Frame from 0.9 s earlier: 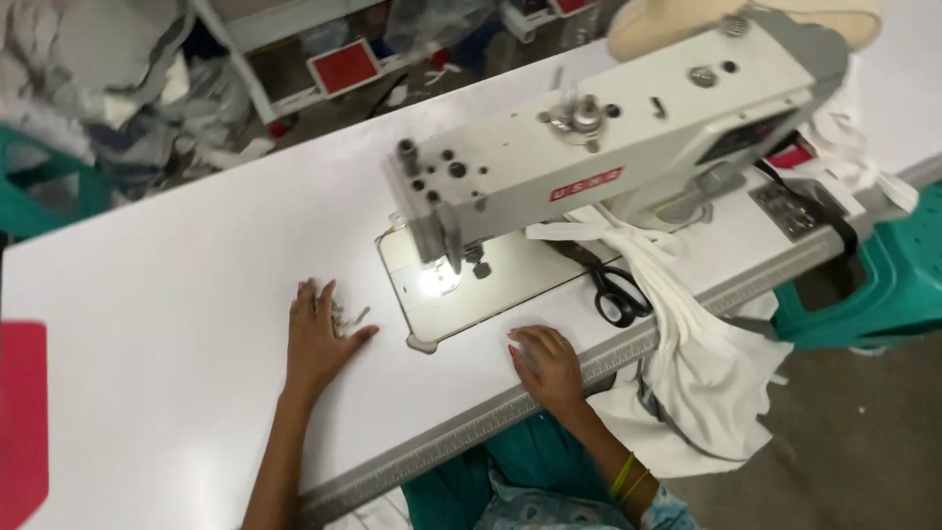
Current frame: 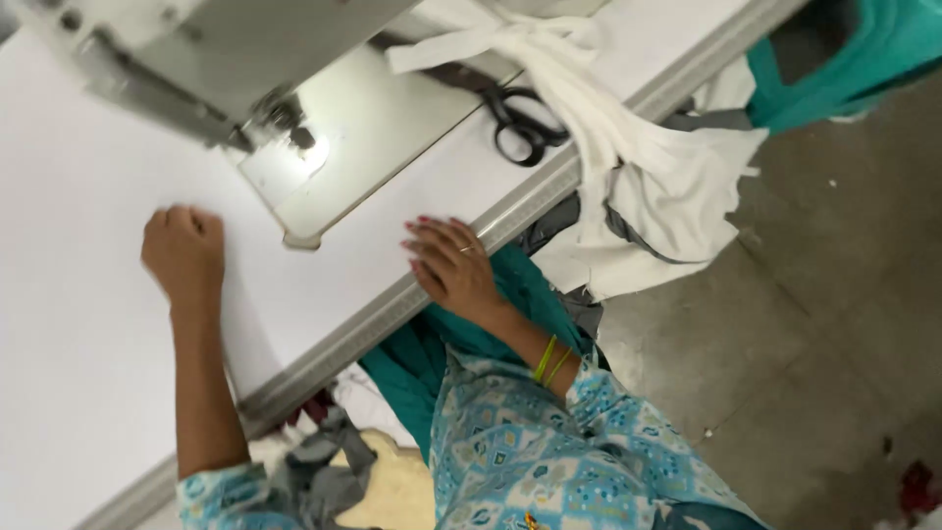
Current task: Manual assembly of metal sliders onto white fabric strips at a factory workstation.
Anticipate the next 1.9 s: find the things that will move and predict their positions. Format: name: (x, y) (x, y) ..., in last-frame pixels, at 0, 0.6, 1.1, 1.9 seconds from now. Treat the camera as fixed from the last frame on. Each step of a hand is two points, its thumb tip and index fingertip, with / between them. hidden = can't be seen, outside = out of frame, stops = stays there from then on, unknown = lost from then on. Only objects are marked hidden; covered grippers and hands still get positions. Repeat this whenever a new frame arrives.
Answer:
bunch of small metal sliders: (190, 285) (169, 312) (183, 295) (195, 305)
left hand: (193, 216)/(195, 231) (92, 300)/(127, 313) (121, 301)/(152, 309) (208, 287)/(171, 266)
right hand: (411, 263)/(405, 247) (254, 281)/(226, 286) (210, 261)/(196, 280) (217, 256)/(182, 270)

